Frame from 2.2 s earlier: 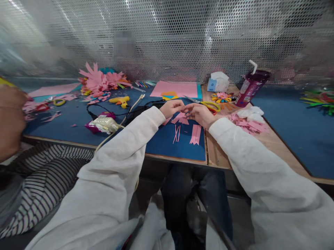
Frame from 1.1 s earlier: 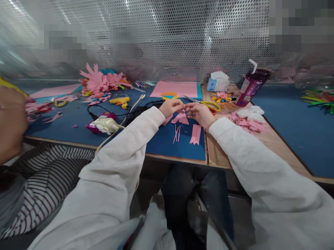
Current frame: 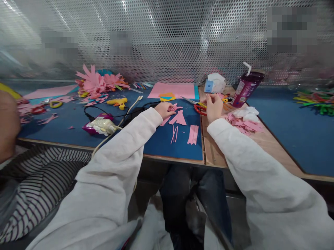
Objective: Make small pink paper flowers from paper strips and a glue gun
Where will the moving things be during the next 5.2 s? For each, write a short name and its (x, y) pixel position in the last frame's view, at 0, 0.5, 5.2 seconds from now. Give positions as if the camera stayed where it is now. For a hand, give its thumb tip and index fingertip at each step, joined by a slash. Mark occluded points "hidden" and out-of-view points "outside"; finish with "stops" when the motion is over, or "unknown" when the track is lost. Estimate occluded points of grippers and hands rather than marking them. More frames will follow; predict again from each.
right hand: (207, 94)/(205, 97) (191, 103)/(188, 105) (181, 110)/(178, 112)

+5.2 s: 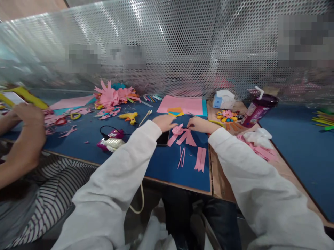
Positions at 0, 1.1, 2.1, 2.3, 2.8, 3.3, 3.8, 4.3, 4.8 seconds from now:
small pink paper flower: (178, 130) (185, 129) (184, 126) (184, 126) (184, 127) (179, 126) stops
right hand: (189, 128)/(186, 129) (187, 128)/(185, 130) (187, 125)/(185, 127) (186, 125)/(185, 127) (186, 127)/(184, 127) (183, 123)/(186, 127) (153, 144)/(171, 149) (154, 146)/(173, 151) (160, 132)/(179, 148)

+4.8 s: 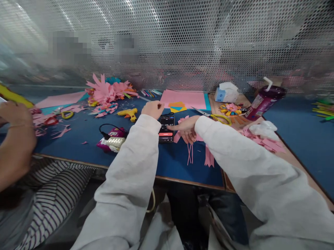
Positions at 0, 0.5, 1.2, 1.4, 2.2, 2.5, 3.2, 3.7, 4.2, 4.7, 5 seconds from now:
left hand: (163, 105)/(162, 107) (165, 107)/(163, 109) (166, 109)/(165, 110) (167, 109)/(165, 110) (166, 108)/(164, 110) (166, 108)/(164, 110) (169, 131)/(167, 113) (171, 134)/(169, 114) unknown
right hand: (166, 128)/(186, 144) (195, 147)/(192, 146) (194, 151)/(192, 152) (195, 151)/(190, 151) (192, 157)/(195, 158) (192, 156)/(195, 157) (194, 150)/(193, 150) stops

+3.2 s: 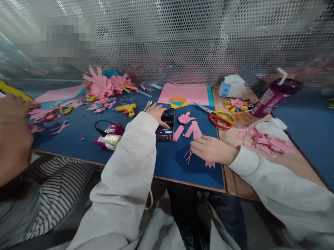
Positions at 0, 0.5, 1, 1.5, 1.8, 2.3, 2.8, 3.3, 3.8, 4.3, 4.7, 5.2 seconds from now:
right hand: (194, 149)/(193, 149) (193, 148)/(194, 148) (194, 147)/(195, 147) (194, 147)/(195, 148) (194, 146)/(195, 148) (180, 130)/(176, 126) (181, 131)/(173, 127) (180, 132)/(173, 129) (181, 135)/(173, 131) (182, 132)/(173, 129) (181, 134)/(173, 135) (182, 132)/(174, 132)

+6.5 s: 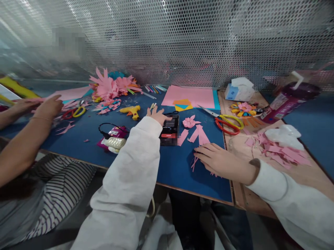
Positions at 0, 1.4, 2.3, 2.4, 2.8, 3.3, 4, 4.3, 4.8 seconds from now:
thin pink paper strip: hidden hidden (205, 145) (206, 145) (206, 146) (208, 146) (209, 153) (210, 155) (209, 147)
left hand: (162, 121)/(170, 119) (158, 127)/(173, 123) (209, 141)/(206, 145) (210, 143)/(206, 146) (212, 148)/(208, 149) (212, 152)/(206, 150) (207, 155)/(206, 152) (207, 155)/(206, 151) (209, 151)/(204, 146)
right hand: (202, 162)/(195, 156) (203, 160)/(194, 155) (211, 146)/(211, 148) (212, 146)/(212, 148) (213, 147)/(209, 146) (214, 145)/(210, 147) (215, 156)/(214, 157) (216, 159)/(215, 161) (211, 149)/(211, 149)

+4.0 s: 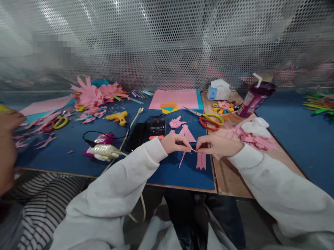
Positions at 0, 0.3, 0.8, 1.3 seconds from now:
thin pink paper strip: (193, 150) (194, 151) (192, 144) (190, 139)
left hand: (191, 152)/(191, 149) (190, 151)/(190, 149) (191, 147)/(188, 144) (191, 140)/(187, 138)
right hand: (198, 151)/(197, 153) (199, 155)/(199, 156) (192, 145)/(193, 146) (191, 136)/(193, 138)

